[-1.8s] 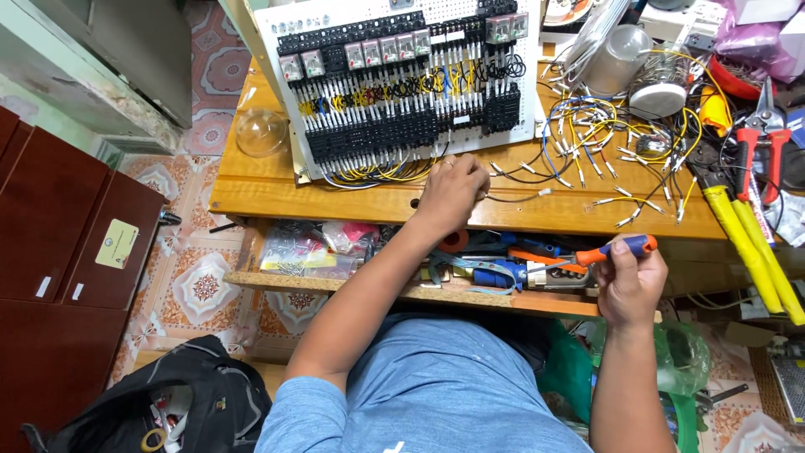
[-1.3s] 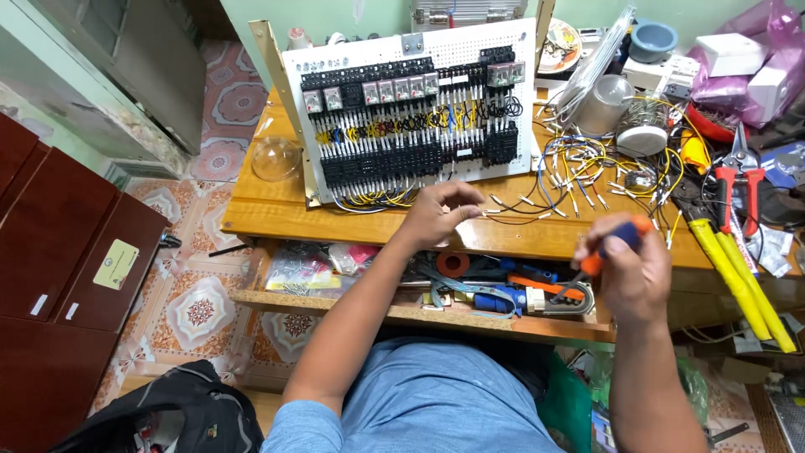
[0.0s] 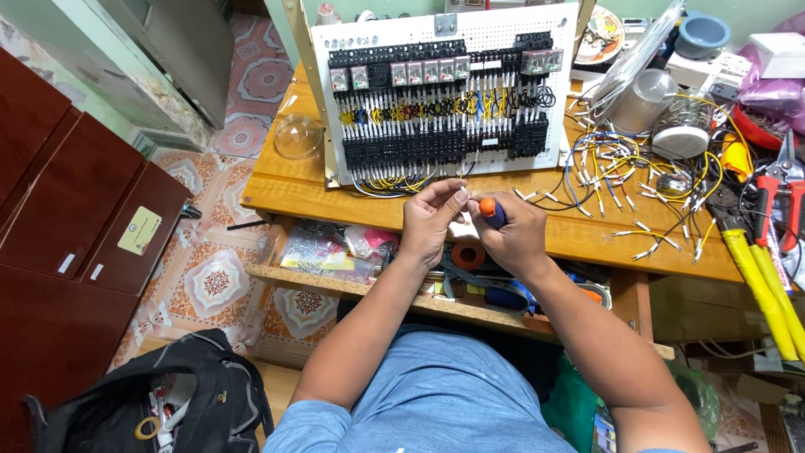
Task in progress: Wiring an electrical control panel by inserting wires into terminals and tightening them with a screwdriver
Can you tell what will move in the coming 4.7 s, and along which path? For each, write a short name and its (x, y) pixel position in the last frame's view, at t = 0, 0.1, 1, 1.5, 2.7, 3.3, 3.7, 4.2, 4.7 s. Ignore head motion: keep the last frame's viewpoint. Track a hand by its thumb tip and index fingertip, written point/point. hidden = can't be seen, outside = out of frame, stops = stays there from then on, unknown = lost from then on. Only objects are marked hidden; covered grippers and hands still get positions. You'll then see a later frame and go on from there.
orange and blue screwdriver: (493, 214) (491, 215) (485, 217) (484, 219) (486, 218) (482, 221) (500, 202) (499, 185) (473, 177)
short black wire with white ends: (469, 195) (466, 197) (463, 201) (463, 204) (449, 206) (448, 206) (452, 208) stops
left hand: (465, 190)/(462, 179) (462, 187)/(459, 175) (458, 189)/(460, 184) (460, 190)/(461, 186) (432, 179)/(430, 173) stops
right hand: (469, 202)/(471, 205) (469, 204)/(470, 203) (467, 210)/(467, 208) (466, 213)/(466, 209) (465, 212)/(465, 211) (462, 215)/(463, 216) (484, 210)/(485, 202) (489, 189)/(501, 176) (474, 188)/(480, 185)

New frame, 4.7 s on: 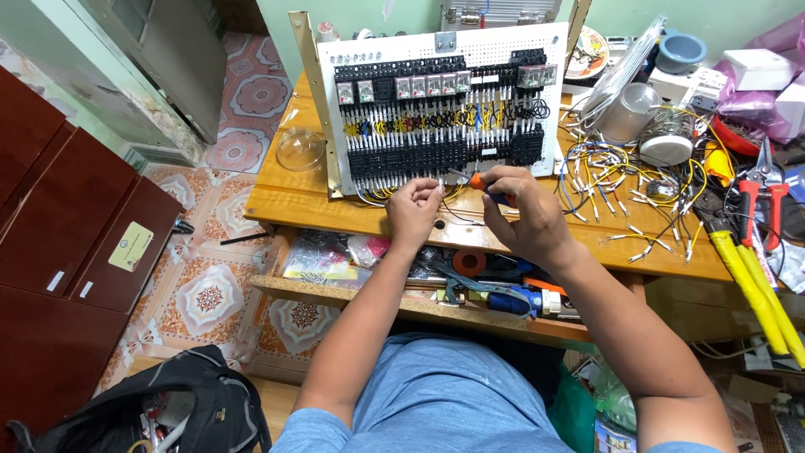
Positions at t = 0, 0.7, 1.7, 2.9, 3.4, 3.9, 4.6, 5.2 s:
orange and blue screwdriver: (479, 182) (470, 181) (463, 183) (455, 181) (450, 181) (451, 180) (445, 177) (445, 177)
right hand: (480, 193)/(487, 190) (473, 193)/(479, 191) (464, 197)/(468, 194) (458, 198)/(449, 186) (465, 200)/(444, 185) (465, 201)/(449, 191) (459, 196)/(444, 188) (451, 198)/(445, 189)

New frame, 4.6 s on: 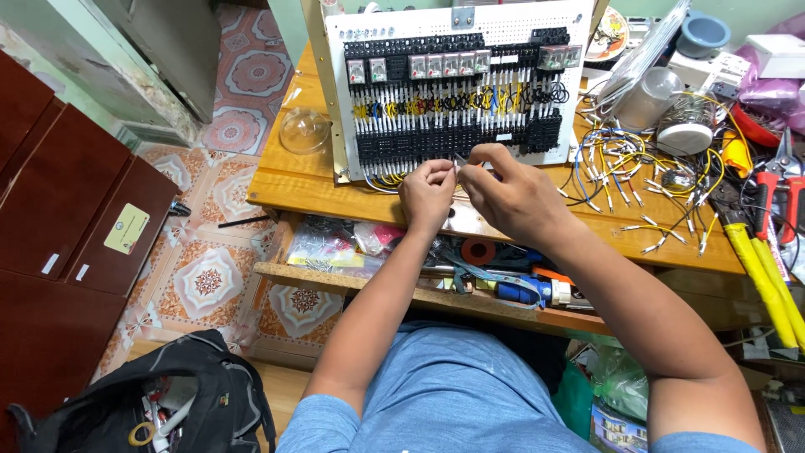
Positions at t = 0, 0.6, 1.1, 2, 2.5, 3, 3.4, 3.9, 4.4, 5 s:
orange and blue screwdriver: (464, 164) (464, 164) (463, 164) (469, 164) (468, 165) (465, 165) (467, 172) (466, 172) (463, 168) (511, 197)
right hand: (478, 184)/(464, 175) (470, 185)/(465, 176) (462, 189)/(461, 178) (477, 181)/(469, 175) (483, 182)/(472, 168) (474, 182)/(470, 165) (469, 183)/(473, 162) (466, 187)/(471, 161) (466, 185)/(470, 171) (499, 168)/(500, 167)

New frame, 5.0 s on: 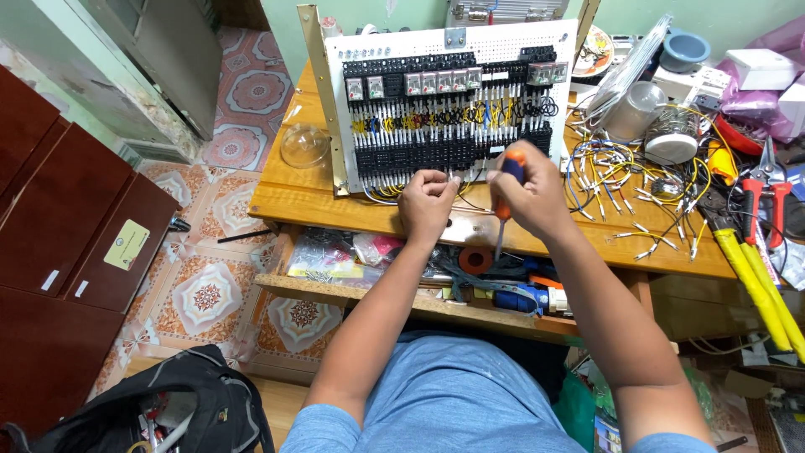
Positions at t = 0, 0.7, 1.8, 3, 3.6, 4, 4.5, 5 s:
short black wire with white ends: (468, 203) (467, 198) (474, 186) (472, 185) stops
left hand: (455, 182)/(444, 179) (454, 184)/(446, 178) (463, 186)/(459, 182) (465, 191)/(460, 186) (461, 188)/(459, 185) (462, 191)/(459, 186) (464, 191)/(461, 185) (457, 191)/(453, 184)
right hand: (493, 177)/(493, 177) (483, 208)/(481, 202) (496, 173)/(500, 167) (494, 170)/(492, 165) (487, 175)/(484, 169) (489, 168)/(490, 165) stops

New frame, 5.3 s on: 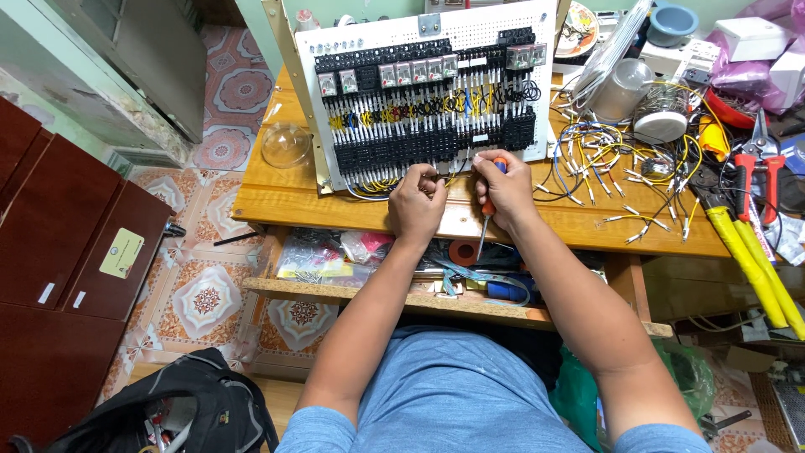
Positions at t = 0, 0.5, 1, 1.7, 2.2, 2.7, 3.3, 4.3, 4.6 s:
orange and blue screwdriver: (488, 206) (487, 205) (510, 200) (544, 166) (504, 154) (495, 156) (495, 156) (497, 158) (494, 170)
short black wire with white ends: (449, 176) (462, 175) (473, 171) hidden hidden hidden hidden hidden hidden
left hand: (440, 184)/(434, 175) (467, 187)/(468, 175) (473, 174)/(474, 169) (472, 170)/(465, 172) stops
right hand: (475, 159)/(476, 156) (473, 157)/(474, 155) (479, 170)/(479, 164) (567, 134)/(569, 135) (519, 156)/(524, 158) (500, 161)/(504, 160) (497, 161)/(501, 160) (499, 163)/(503, 155) (496, 157)/(496, 155)

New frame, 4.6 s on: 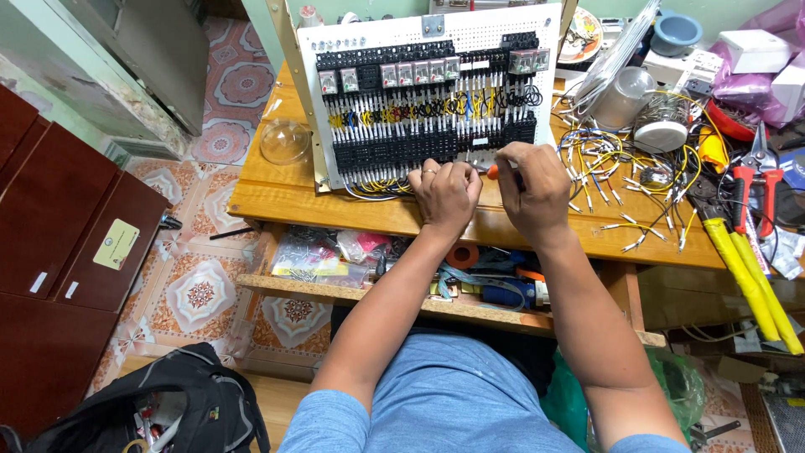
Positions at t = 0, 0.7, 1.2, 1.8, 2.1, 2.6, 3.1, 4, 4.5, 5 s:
orange and blue screwdriver: (494, 171) (504, 162) (498, 160) (486, 158) stops
right hand: (496, 159)/(496, 157) (513, 148)/(509, 147) (506, 146)/(498, 146) (479, 170)/(483, 166) (487, 168)/(474, 158) (498, 166)/(494, 161) (495, 171)/(492, 168) (491, 168)/(488, 163) stops

